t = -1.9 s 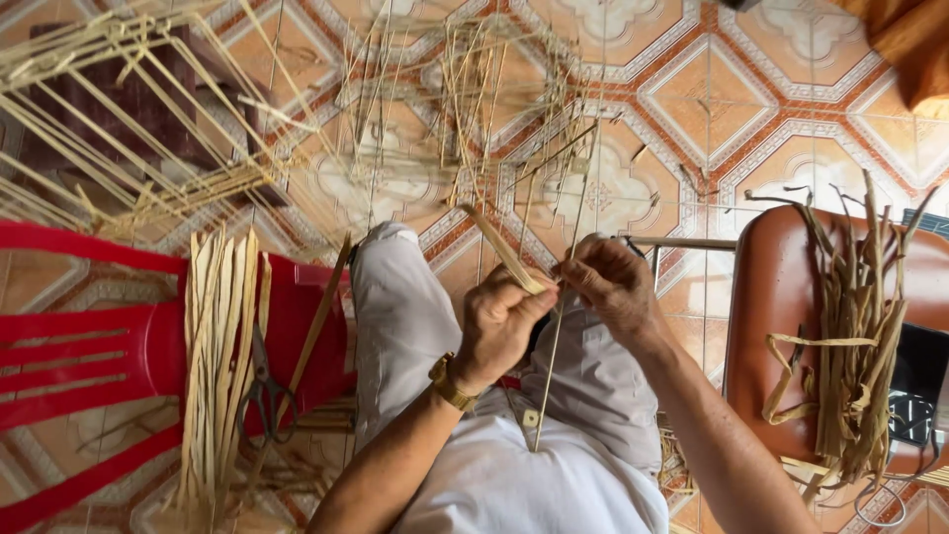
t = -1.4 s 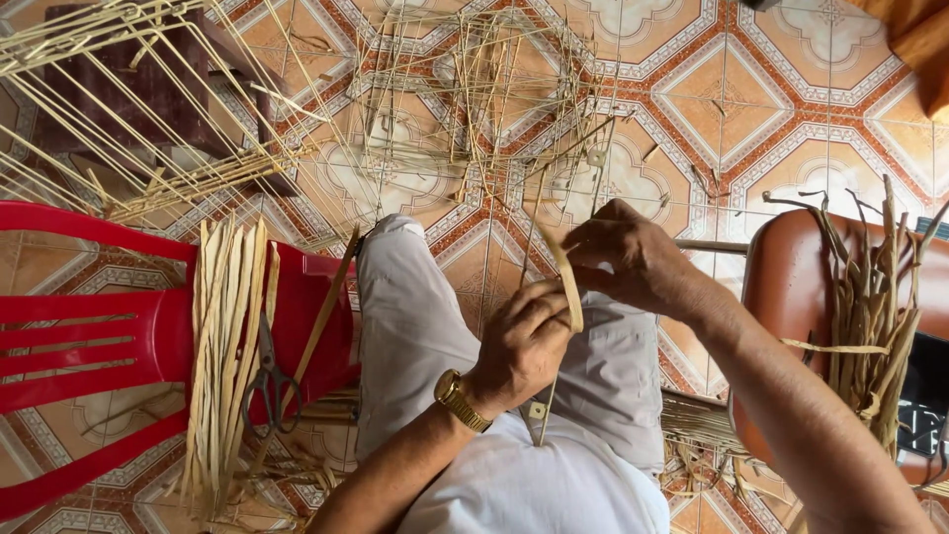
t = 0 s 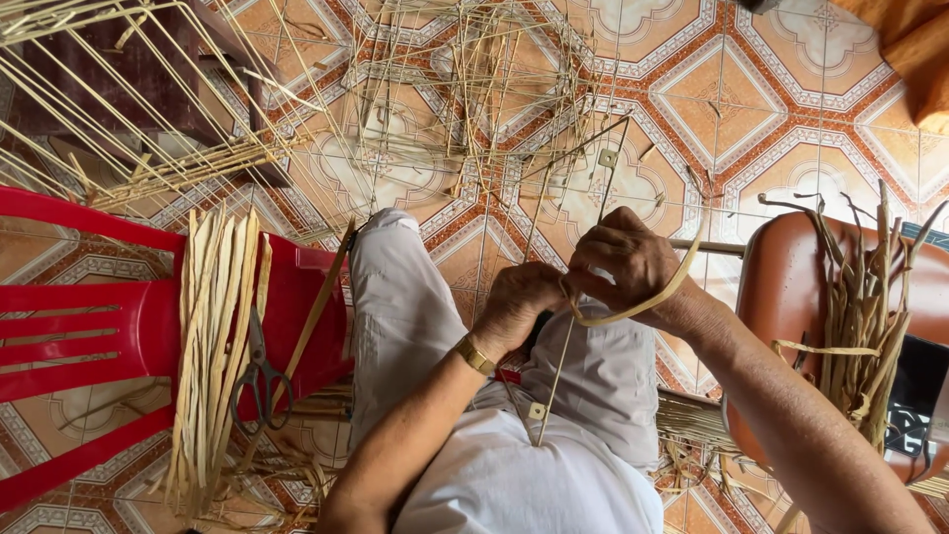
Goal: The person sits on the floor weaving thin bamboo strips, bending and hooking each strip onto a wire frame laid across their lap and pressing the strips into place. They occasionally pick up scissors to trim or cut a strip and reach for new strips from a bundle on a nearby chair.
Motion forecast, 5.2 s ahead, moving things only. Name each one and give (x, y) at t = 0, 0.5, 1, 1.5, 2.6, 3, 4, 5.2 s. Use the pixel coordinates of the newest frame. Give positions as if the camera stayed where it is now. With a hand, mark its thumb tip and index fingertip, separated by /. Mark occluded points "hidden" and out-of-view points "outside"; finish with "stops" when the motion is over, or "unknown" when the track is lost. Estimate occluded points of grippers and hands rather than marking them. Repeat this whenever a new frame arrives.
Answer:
thin wire frame with metal tabs: (560, 289) (565, 289) (577, 294) (579, 295) (553, 300) (555, 302) stops
flat tan fiber strip: (641, 309) (684, 311) (538, 243) (561, 225) (607, 276) (530, 255) (563, 279) (590, 391)
left hand: (563, 288)/(566, 285) (557, 278)/(563, 279) (477, 201)/(487, 201) (572, 258)/(579, 260) (559, 324)/(556, 313) (544, 295)/(552, 285) (537, 248)/(548, 241) (552, 313)/(559, 308)
right hand: (576, 291)/(579, 276) (574, 287)/(582, 277) (582, 276)/(590, 274) (594, 282)/(599, 279) (567, 296)/(564, 288) (560, 288)/(574, 290) (581, 269)/(568, 271) (563, 300)/(561, 291)

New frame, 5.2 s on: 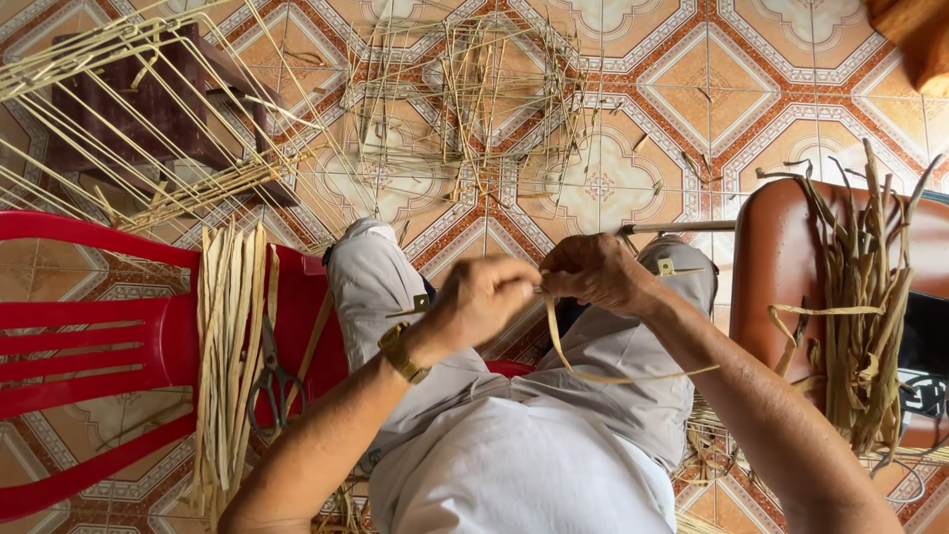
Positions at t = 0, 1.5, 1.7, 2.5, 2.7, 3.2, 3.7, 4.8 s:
flat tan fiber strip: (578, 371) (551, 287) (566, 292) (515, 357) (497, 269) (535, 280) (537, 268) (474, 267)
left hand: (534, 296)/(541, 291) (538, 270)/(547, 262) (530, 284)/(530, 276) (514, 353)/(522, 352) (510, 297)/(511, 292) (537, 288)/(534, 285) (523, 290)/(533, 282) (402, 248)/(398, 251)
right hand: (548, 285)/(547, 278) (547, 276)/(549, 270) (548, 282)/(545, 273) (548, 273)/(534, 272) (549, 269)/(538, 273) (552, 256)/(537, 269) (556, 261)/(551, 285) (545, 259)/(534, 275)

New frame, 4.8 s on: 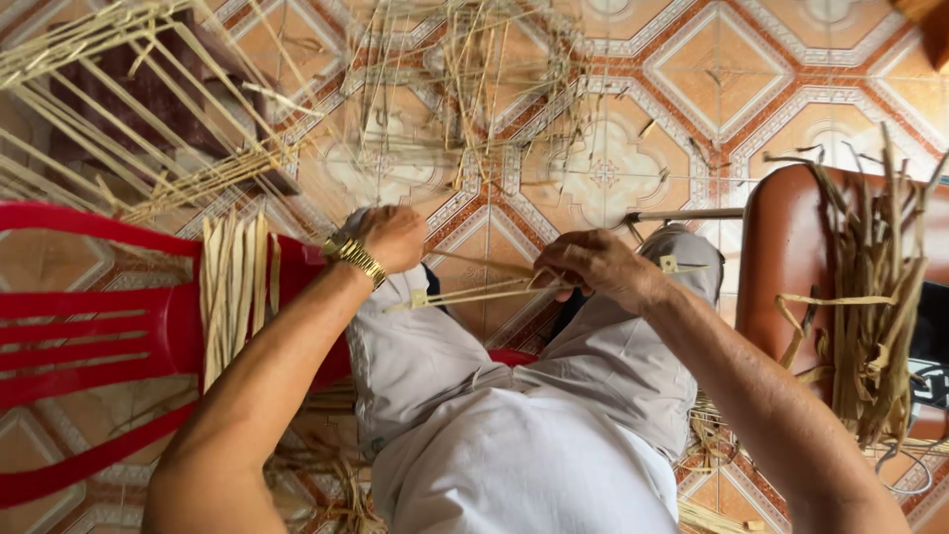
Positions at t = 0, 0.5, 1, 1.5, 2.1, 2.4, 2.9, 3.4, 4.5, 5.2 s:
flat tan fiber strip: (477, 261) (474, 266) (461, 290) (500, 248) (519, 257) (515, 260) (518, 259) (521, 265) (526, 274) (516, 265)
left hand: (406, 241)/(402, 244) (412, 270)/(403, 284) (487, 243)/(512, 251) (488, 245)/(462, 209) (544, 271)/(535, 249) (507, 309)/(497, 290) (510, 274)/(504, 263) (508, 276)/(504, 274) (499, 281)/(497, 280) (515, 266)/(502, 252)
right hand: (549, 254)/(538, 270) (538, 255)/(532, 261) (538, 246)/(533, 255) (535, 249)/(528, 256) (547, 246)/(530, 252) (549, 250)/(533, 255) (552, 248)/(533, 256) (549, 249)/(532, 257) (538, 258)/(538, 266) (532, 269)/(526, 263)

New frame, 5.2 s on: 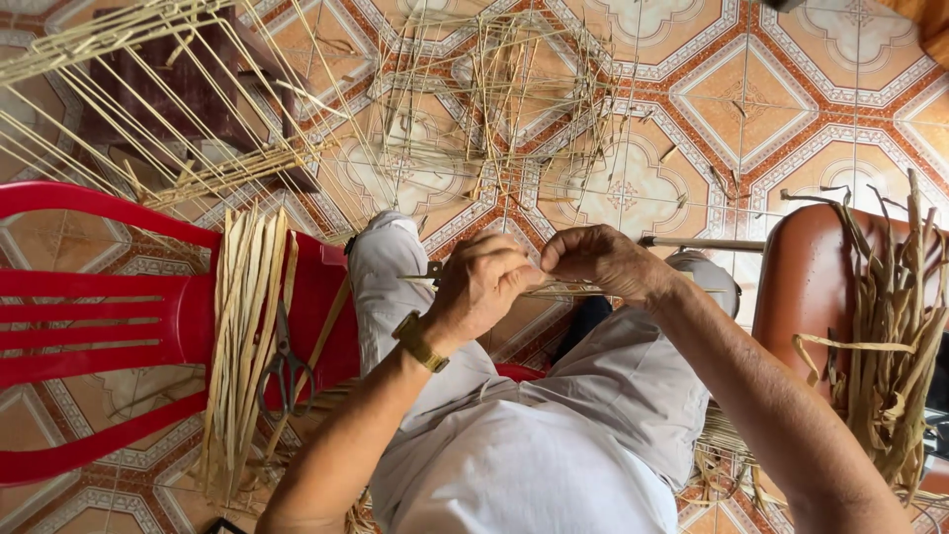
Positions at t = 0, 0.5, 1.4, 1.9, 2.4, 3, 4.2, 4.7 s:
flat tan fiber strip: (537, 273) (550, 271) (504, 299) (514, 337) (525, 281) (553, 276) (490, 324) (487, 302)
left hand: (537, 273)/(524, 259) (543, 274)/(538, 270) (477, 327)/(439, 352) (503, 372)/(522, 379) (533, 295)/(534, 280) (575, 287)/(564, 275) (438, 366)/(433, 381) (449, 294)/(460, 291)
right hand: (552, 278)/(546, 271) (551, 270)/(546, 265) (548, 267)/(541, 266) (556, 254)/(547, 271) (559, 256)/(550, 272) (564, 280)/(550, 269) (552, 284)/(540, 272) (525, 304)/(525, 293)

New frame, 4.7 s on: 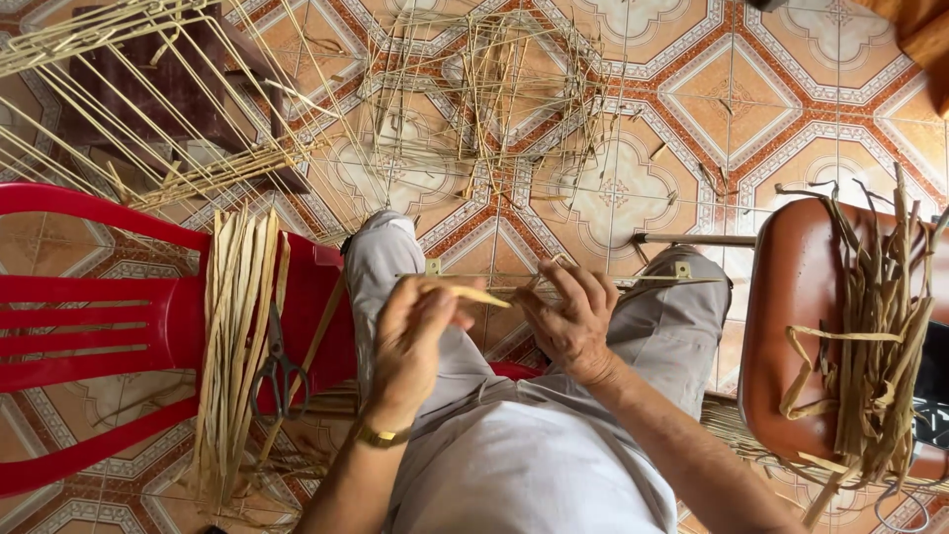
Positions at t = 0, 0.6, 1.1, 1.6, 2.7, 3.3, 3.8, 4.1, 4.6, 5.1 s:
flat tan fiber strip: (480, 297) (539, 278) (534, 287) (591, 293) (547, 314) (563, 336) (564, 340) (599, 320) (590, 306) (590, 307)
left hand: (442, 290)/(453, 287) (526, 263)/(515, 266) (522, 279)/(515, 266) (537, 306)/(529, 275) (548, 332)/(531, 319) (554, 318)/(556, 332) (562, 325)/(561, 337) (542, 295)/(531, 273) (550, 291)/(536, 289) (566, 297)/(547, 291)
right hand: (518, 299)/(518, 288) (532, 293)/(529, 281) (553, 305)/(550, 306) (655, 322)/(660, 325) (576, 374)/(573, 379) (562, 294)/(558, 278) (557, 297)/(558, 277) (562, 298)/(564, 286) (577, 292)/(581, 288) (581, 295)/(585, 292)

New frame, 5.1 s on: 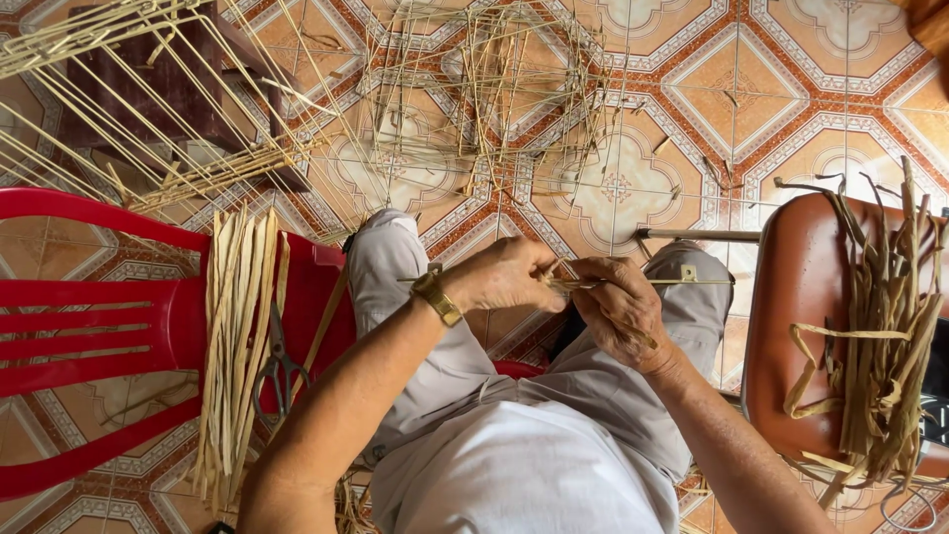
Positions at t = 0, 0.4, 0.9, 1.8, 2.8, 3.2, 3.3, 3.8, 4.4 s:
thin wire frame with metal tabs: (565, 283) (564, 284) (565, 281) (564, 281) (563, 281) (560, 278) (561, 280) (537, 273) (551, 280)
flat tan fiber strip: (586, 304) (579, 299) (566, 287) (571, 301) (572, 302) (569, 297) (571, 296) (556, 274) (566, 286)
dark metal scissors: (277, 360) (277, 360) (277, 360) (277, 360) (277, 360) (277, 360) (277, 360) (276, 353) (259, 384)
left hand: (562, 294)/(542, 289) (559, 285)/(539, 290) (550, 281)/(544, 279) (555, 263)/(544, 285) (547, 279)/(537, 292) (534, 261)/(535, 252) (449, 253)/(454, 239) (298, 385)/(287, 379) (266, 410)/(258, 407)
right hand: (577, 292)/(580, 290) (569, 304)/(576, 304) (566, 310)/(578, 313) (574, 315)/(583, 312) (575, 319)/(584, 324) (577, 314)/(587, 320) (578, 309)/(582, 314) (572, 284)/(574, 284) (581, 293)/(577, 293)

